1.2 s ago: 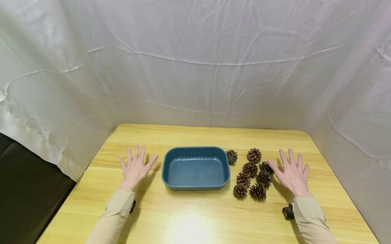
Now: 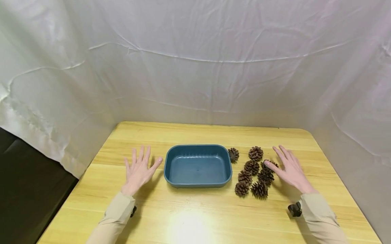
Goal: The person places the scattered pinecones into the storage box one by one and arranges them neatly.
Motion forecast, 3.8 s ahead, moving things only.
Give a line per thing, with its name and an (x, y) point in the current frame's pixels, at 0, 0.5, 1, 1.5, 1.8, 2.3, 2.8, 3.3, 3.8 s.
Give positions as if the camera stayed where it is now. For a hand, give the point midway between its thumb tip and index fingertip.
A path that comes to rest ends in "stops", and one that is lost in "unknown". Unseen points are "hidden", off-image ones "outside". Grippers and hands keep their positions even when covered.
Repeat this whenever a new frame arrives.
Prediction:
brown pinecone: (260, 190) (260, 190) (260, 190) (260, 190) (259, 190) (259, 189) (259, 189) (258, 182) (252, 174)
left hand: (156, 152) (162, 157) (165, 161) (167, 164) stops
right hand: (272, 153) (263, 166) (263, 179) (260, 186) (259, 188) (258, 189) (258, 188) (257, 183) (253, 176)

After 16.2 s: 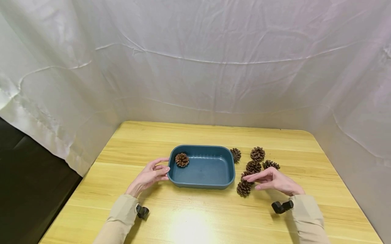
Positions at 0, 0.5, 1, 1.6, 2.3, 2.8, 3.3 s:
brown pinecone: (243, 189) (244, 189) (249, 190) (251, 190) (251, 191) (252, 185) (248, 177)
right hand: (252, 185) (251, 186) (253, 189) (251, 188) (252, 188) (252, 183) (253, 175)

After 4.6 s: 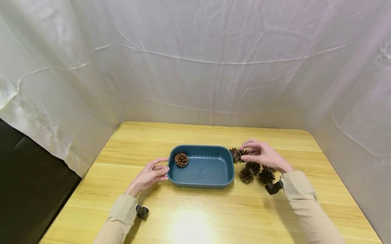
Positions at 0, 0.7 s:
brown pinecone: (241, 156) (233, 150)
right hand: (241, 154) (234, 149)

